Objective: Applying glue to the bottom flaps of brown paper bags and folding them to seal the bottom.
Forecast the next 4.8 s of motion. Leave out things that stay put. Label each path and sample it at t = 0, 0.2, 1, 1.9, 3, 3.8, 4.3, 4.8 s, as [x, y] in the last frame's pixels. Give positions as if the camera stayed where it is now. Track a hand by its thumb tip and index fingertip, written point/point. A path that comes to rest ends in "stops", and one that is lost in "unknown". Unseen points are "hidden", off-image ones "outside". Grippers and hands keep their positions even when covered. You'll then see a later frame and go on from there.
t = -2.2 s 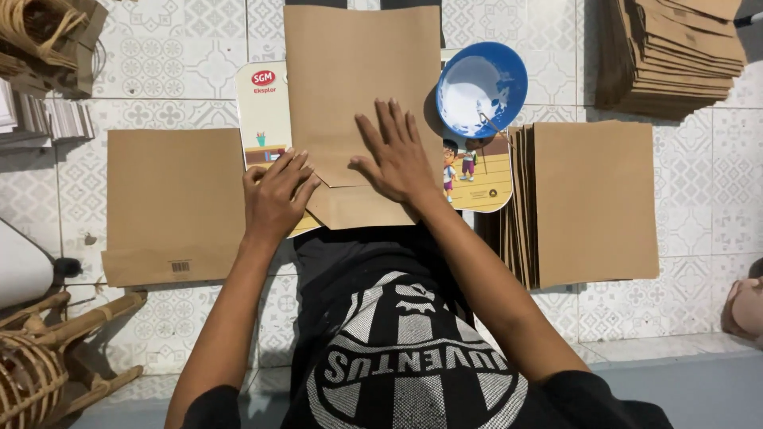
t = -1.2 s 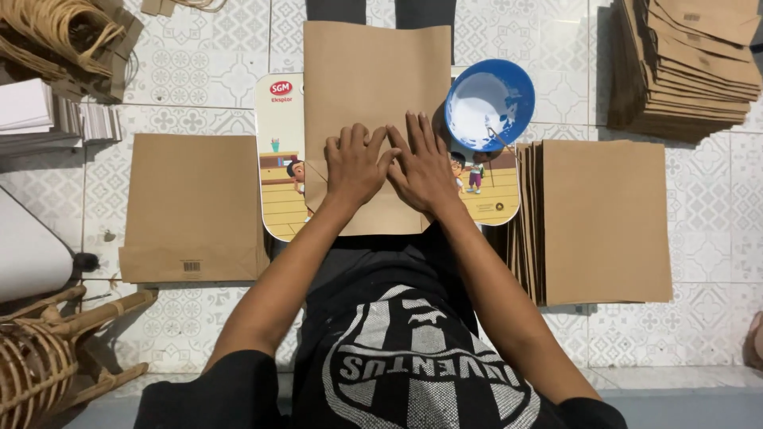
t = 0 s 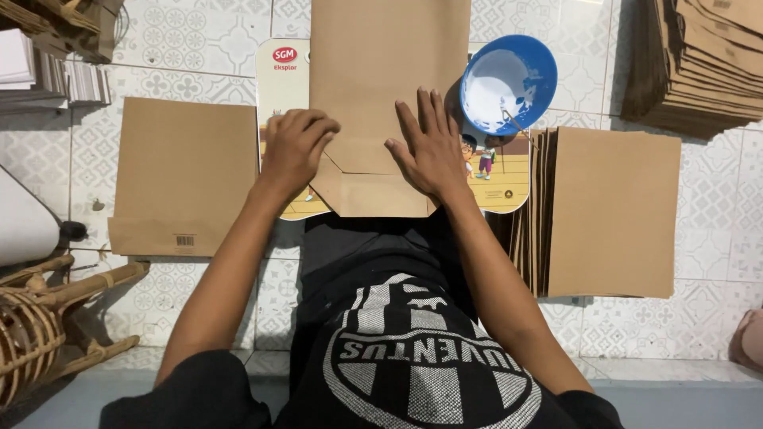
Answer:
left hand: [336, 135]/[338, 128] [324, 146]/[329, 137] [329, 153]/[331, 140] [340, 183]/[318, 139] [318, 156]/[317, 135] [317, 159]/[315, 148] [316, 158]/[316, 146] [338, 159]/[308, 144]
right hand: [387, 143]/[399, 104] [387, 143]/[399, 105] [386, 143]/[399, 106] [390, 144]/[401, 104] [385, 139]/[387, 126] [314, 123]/[331, 79] [385, 135]/[410, 95] [388, 137]/[409, 102]

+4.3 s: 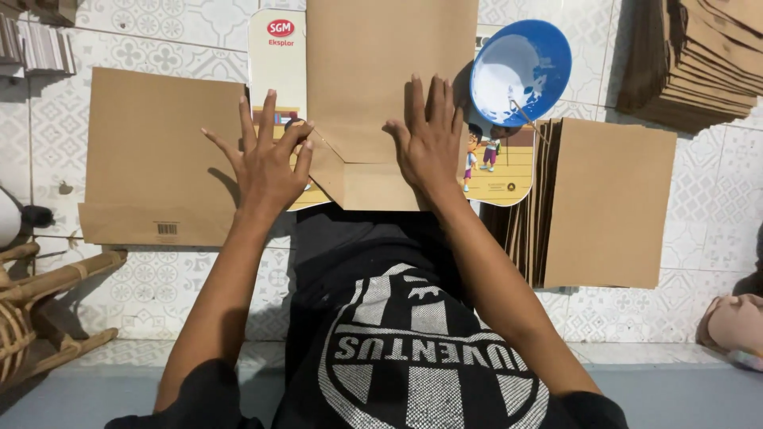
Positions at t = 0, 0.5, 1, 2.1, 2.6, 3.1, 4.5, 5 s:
thin glue applicator stick: [526, 116] [526, 116] [526, 116] [526, 116] [535, 115] [546, 104] [544, 95] [559, 91]
left hand: [310, 143]/[309, 129] [332, 144]/[300, 126] [341, 160]/[309, 127] [307, 159]/[308, 162] [316, 155]/[311, 162] [308, 148]/[307, 153] [340, 156]/[337, 140] [348, 205]/[343, 149]
right hand: [385, 120]/[414, 77] [388, 122]/[413, 84] [389, 123]/[415, 84] [560, 174]/[571, 164] [531, 134]/[549, 124] [572, 118]/[576, 114] [547, 111]/[551, 111] [585, 110]/[581, 120]

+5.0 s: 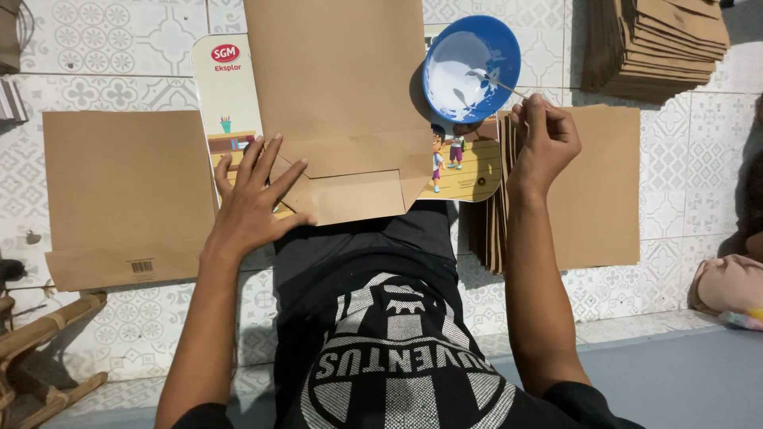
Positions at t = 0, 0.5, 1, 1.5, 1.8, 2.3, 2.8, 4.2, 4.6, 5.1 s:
brown paper bag: [341, 95] [339, 95] [294, 71] [290, 77] [284, 79] [277, 87] [281, 91] stops
thin glue applicator stick: [501, 83] [513, 89] [500, 97] [488, 105] [487, 103] [430, 148] [403, 150] [404, 147] [365, 197] [380, 190]
left hand: [318, 217]/[305, 161] [301, 207]/[302, 167] [290, 190]/[284, 151] [333, 191]/[299, 150] [345, 195]/[305, 152] [351, 192]/[307, 151] [348, 194]/[311, 150] [346, 193]/[313, 150] [346, 193]/[320, 157] [346, 192]/[324, 159]
right hand: [537, 96]/[535, 107] [545, 114]/[536, 117] [538, 128]/[530, 127] [523, 133]/[521, 130] [522, 135]/[519, 130] [478, 161]/[476, 157] [437, 166]/[441, 163] [437, 154]/[439, 157] [395, 209]/[399, 210] [412, 192]/[414, 195]

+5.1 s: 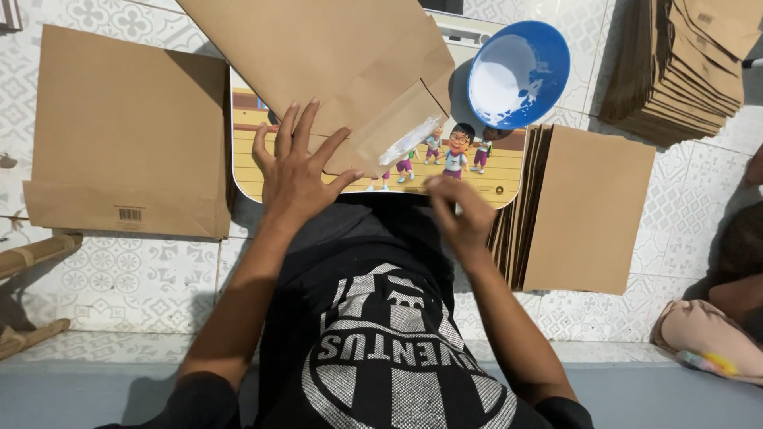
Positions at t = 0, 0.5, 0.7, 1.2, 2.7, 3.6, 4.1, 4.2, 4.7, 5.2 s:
brown paper bag: [324, 52] [324, 50] [323, 49] [316, 45] [322, 45] [322, 47] [320, 46] [319, 46] [317, 43] [316, 35]
thin glue applicator stick: [411, 174] [413, 172] [404, 176] [429, 154] [447, 147] [424, 168] [431, 154] [453, 133] [456, 121] [532, 114]
right hand: [429, 183]/[431, 186] [435, 183]/[435, 187] [424, 189]/[427, 193] [447, 169]/[448, 173] [465, 162]/[468, 166] [441, 182]/[447, 187] [449, 162]/[451, 168] [470, 147]/[471, 151] [470, 140]/[473, 142] [551, 131]/[555, 132]

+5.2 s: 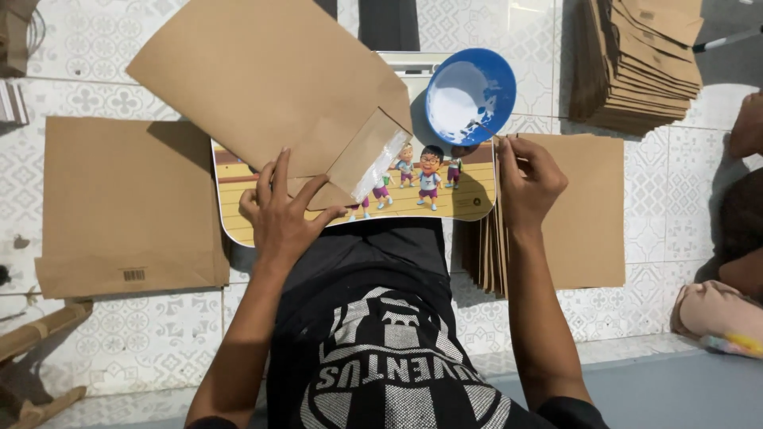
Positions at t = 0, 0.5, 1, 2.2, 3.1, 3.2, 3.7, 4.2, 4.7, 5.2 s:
brown paper bag: [279, 92] [282, 87] [272, 94] [274, 94] [261, 119] [261, 122] [260, 120] [264, 118] [265, 118] [269, 112]
thin glue applicator stick: [485, 127] [488, 127] [498, 126] [499, 124] [376, 203] [384, 198] [361, 216] [375, 207] [382, 202] [356, 220]
left hand: [345, 205]/[325, 178] [318, 211]/[316, 184] [335, 202]/[319, 181] stops
right hand: [506, 140]/[510, 140] [505, 135]/[508, 135] [526, 136]/[527, 143] [530, 134]/[532, 145] [392, 218]/[397, 219] [399, 212]/[402, 216] [378, 232]/[381, 233] [391, 223]/[395, 227] [398, 220]/[402, 221] [373, 238]/[376, 236]

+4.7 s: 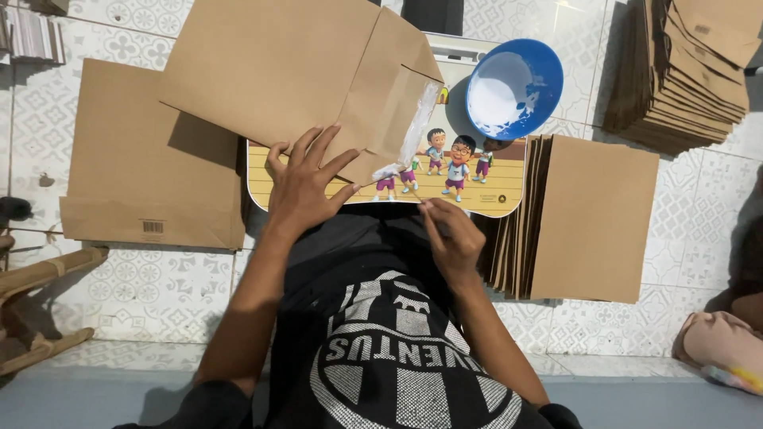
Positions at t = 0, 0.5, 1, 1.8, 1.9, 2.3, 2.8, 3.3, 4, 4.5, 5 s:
brown paper bag: [305, 86] [309, 80] [310, 81] [310, 79] [309, 80] [309, 76] [308, 70] [331, 68] [323, 78] [325, 87] [328, 88]
thin glue applicator stick: [409, 187] [381, 201] [399, 195] [394, 195] [415, 188] [466, 179] [531, 131] [531, 131] [489, 174] [423, 179] [413, 187]
left hand: [359, 184]/[357, 153] [360, 185]/[358, 153] [361, 184]/[358, 154] [362, 184]/[358, 153] [362, 184]/[358, 153] [373, 151]/[366, 119] [368, 136]/[382, 98] [313, 153]/[357, 120] [382, 161]/[381, 142] [371, 155]/[378, 142] [372, 155]/[380, 140]
right hand: [423, 207]/[426, 209] [395, 221]/[398, 220] [412, 215]/[416, 217] [407, 216]/[410, 217] [425, 208]/[428, 210] [491, 190]/[487, 196] [546, 144]/[552, 146] [550, 144]/[555, 146] [528, 166]/[529, 178] [440, 190]/[446, 194] [432, 196]/[435, 199]

